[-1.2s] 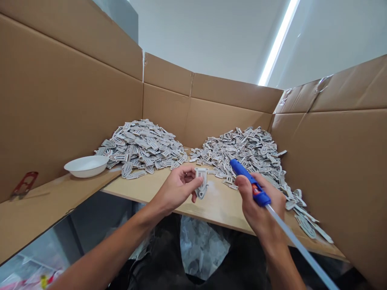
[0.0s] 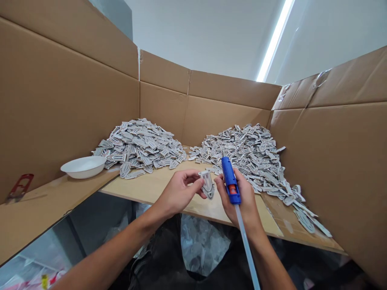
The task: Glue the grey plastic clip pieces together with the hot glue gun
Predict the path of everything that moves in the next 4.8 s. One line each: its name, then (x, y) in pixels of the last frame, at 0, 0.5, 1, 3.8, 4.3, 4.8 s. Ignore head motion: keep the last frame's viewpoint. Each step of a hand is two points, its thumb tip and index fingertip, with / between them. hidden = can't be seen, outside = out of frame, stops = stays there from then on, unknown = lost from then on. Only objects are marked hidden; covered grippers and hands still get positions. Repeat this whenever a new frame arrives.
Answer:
blue hot glue gun: (230, 180) (230, 181) (225, 183) hidden hidden (254, 185)
right hand: (215, 178)/(219, 179) (212, 182)/(216, 181) (211, 185)/(216, 185) unknown

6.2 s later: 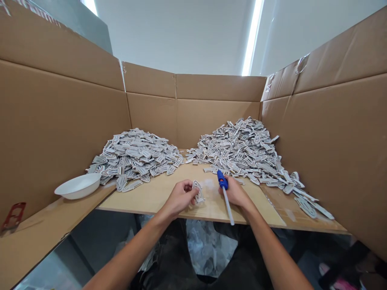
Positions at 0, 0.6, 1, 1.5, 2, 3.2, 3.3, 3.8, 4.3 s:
grey plastic clip: (197, 193) (199, 186) (201, 188) (199, 185) (197, 183) (195, 182) (194, 182) (196, 186) (199, 188)
left hand: (201, 190)/(197, 192) (206, 183)/(203, 185) (209, 186)/(207, 186) (206, 181)/(203, 183) (204, 180)/(198, 180) (201, 178)/(194, 178) (204, 180)/(195, 179) (208, 185)/(199, 183) (211, 187)/(204, 193)
right hand: (221, 191)/(220, 186) (209, 186)/(213, 184) (208, 187)/(213, 186) (205, 183)/(214, 185) (202, 184)/(212, 185) (204, 182)/(209, 183) (204, 182)/(209, 183) stops

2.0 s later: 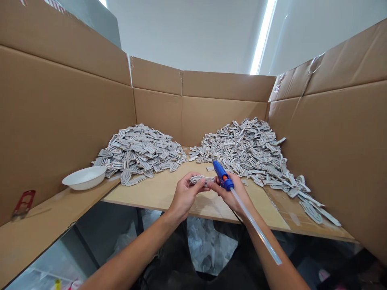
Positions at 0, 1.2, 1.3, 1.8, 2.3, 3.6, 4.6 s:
blue hot glue gun: (223, 176) (223, 175) (223, 175) (222, 176) (224, 176) (209, 199) (216, 179)
grey plastic clip: (201, 181) (199, 180) (199, 179) (200, 183) (203, 186) (190, 178) (202, 183)
left hand: (209, 179)/(203, 178) (206, 176)/(199, 176) (209, 178)/(199, 177) (213, 183)/(203, 181) (215, 186)/(208, 191) (196, 178)/(192, 180) (208, 194)/(209, 182)
right hand: (207, 182)/(216, 184) (209, 180)/(213, 182) (209, 181)/(213, 181) (209, 183)/(213, 182) (210, 183)/(216, 182) (213, 214)/(212, 207) (206, 183)/(210, 189)

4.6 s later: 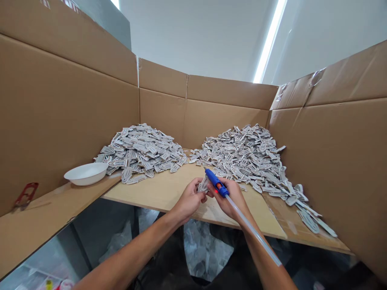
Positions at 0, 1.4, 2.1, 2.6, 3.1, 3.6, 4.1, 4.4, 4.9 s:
blue hot glue gun: (216, 183) (221, 180) (223, 183) (222, 183) (214, 188) (240, 177) (233, 182) (228, 183) (227, 183)
grey plastic clip: (203, 185) (198, 178) (200, 179) (199, 179) (195, 178) (197, 175) (199, 182) stops
left hand: (208, 197)/(209, 185) (205, 179)/(198, 183) (210, 184)/(203, 180) (208, 184)/(201, 181) (208, 181)/(197, 181) (203, 180)/(195, 179) (205, 178)/(198, 181) stops
right hand: (207, 186)/(210, 192) (210, 182)/(214, 188) (217, 179)/(219, 195) (213, 178)/(218, 196) (204, 184)/(214, 198) (230, 172)/(237, 185) (223, 176)/(226, 193) (218, 178)/(221, 194) (218, 178)/(221, 194)

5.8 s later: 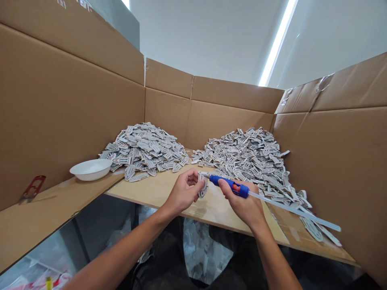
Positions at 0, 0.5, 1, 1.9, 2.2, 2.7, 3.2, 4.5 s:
blue hot glue gun: (229, 186) (227, 186) (216, 192) (247, 180) (251, 179) (251, 183) (243, 187) (229, 179)
right hand: (219, 180)/(224, 198) (216, 181)/(229, 202) (210, 187)/(215, 193) (236, 173)/(238, 183) (238, 172)/(241, 182) (246, 187)/(248, 188) (242, 194)/(241, 192) (216, 183)/(219, 185)

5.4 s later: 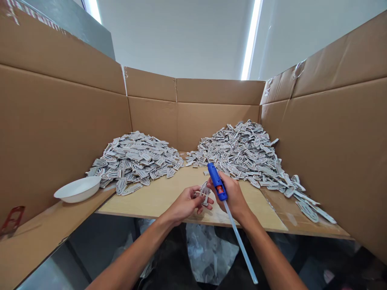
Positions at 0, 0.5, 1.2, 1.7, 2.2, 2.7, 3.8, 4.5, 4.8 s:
grey plastic clip: (204, 193) (203, 195) (200, 191) (194, 183) (194, 181) (192, 181) (190, 181) (193, 188) (194, 188)
left hand: (213, 196)/(212, 196) (214, 200)/(209, 196) (209, 191)/(205, 190) (202, 182)/(198, 179) (204, 185)/(196, 177) (204, 183)/(196, 178) (194, 180)/(192, 182) (200, 184)/(197, 184) (199, 184)/(196, 185)
right hand: (209, 191)/(211, 187) (210, 198)/(209, 190) (206, 189)/(209, 189) (205, 189)/(213, 197) (206, 185)/(212, 196) (203, 185)/(211, 199) (212, 184)/(218, 197) (209, 186)/(217, 202) (210, 186)/(222, 201)

